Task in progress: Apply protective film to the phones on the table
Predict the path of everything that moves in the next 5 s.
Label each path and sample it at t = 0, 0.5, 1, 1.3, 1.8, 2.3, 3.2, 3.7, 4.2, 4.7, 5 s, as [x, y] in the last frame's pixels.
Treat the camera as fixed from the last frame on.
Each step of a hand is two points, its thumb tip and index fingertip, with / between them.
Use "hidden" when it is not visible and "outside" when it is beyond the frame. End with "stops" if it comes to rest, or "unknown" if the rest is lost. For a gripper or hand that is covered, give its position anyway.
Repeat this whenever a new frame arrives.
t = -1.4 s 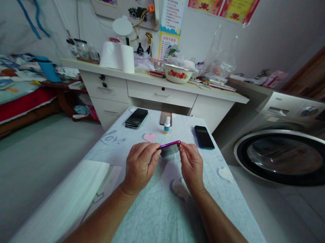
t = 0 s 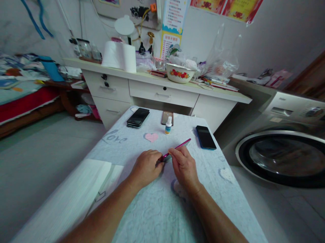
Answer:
left hand: [161, 163]/[161, 165] [162, 160]/[164, 161] [163, 158]/[165, 158] [160, 156]/[163, 156] stops
right hand: [174, 156]/[168, 150] [169, 160]/[162, 153] [180, 151]/[175, 147] [188, 147]/[183, 144] [178, 152]/[172, 147] [166, 158]/[159, 151] [192, 146]/[188, 142] [176, 151]/[172, 146] [166, 157]/[160, 151] [181, 150]/[177, 145] [188, 146]/[185, 142]

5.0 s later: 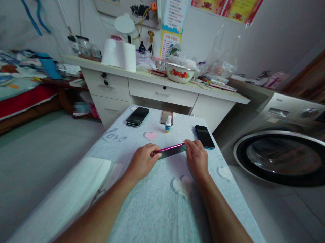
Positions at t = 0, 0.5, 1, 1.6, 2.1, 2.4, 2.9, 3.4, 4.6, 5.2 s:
right hand: [187, 145]/[184, 141] [189, 144]/[185, 141] [174, 151]/[169, 146] [163, 158]/[157, 151] [176, 152]/[171, 146] [184, 148]/[180, 143] [191, 145]/[187, 141] [192, 144]/[189, 141] [176, 150]/[172, 146] [188, 146]/[184, 142]

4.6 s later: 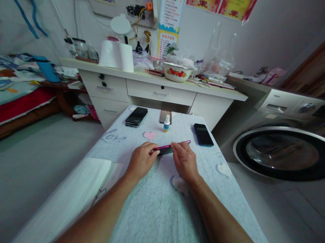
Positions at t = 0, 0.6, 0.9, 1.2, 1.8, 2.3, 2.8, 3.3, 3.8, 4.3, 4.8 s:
right hand: [175, 148]/[170, 144] [186, 143]/[182, 140] [183, 145]/[180, 141] [180, 146]/[176, 142] [182, 145]/[178, 142] stops

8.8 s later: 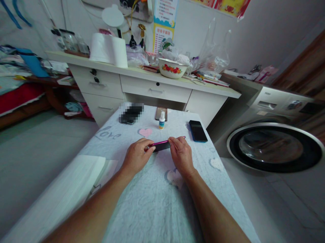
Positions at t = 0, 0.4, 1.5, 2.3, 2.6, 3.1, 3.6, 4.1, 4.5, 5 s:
right hand: [172, 143]/[168, 139] [172, 142]/[168, 139] [173, 142]/[169, 138] [168, 144]/[165, 140] [172, 142]/[169, 139] [172, 142]/[169, 138] [171, 143]/[168, 139] [173, 142]/[169, 138] [169, 144]/[166, 139] [159, 149]/[154, 145]

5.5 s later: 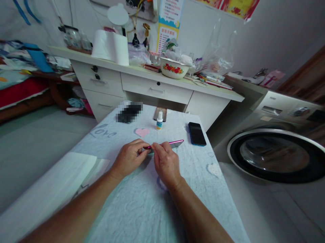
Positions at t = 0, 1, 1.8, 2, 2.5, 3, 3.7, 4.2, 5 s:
right hand: [155, 151]/[151, 146] [156, 150]/[152, 146] [173, 143]/[170, 139] [177, 141]/[174, 137] [181, 139]/[178, 136] [179, 139]/[176, 136] [161, 147]/[157, 141] [159, 147]/[154, 143] [165, 146]/[160, 141]

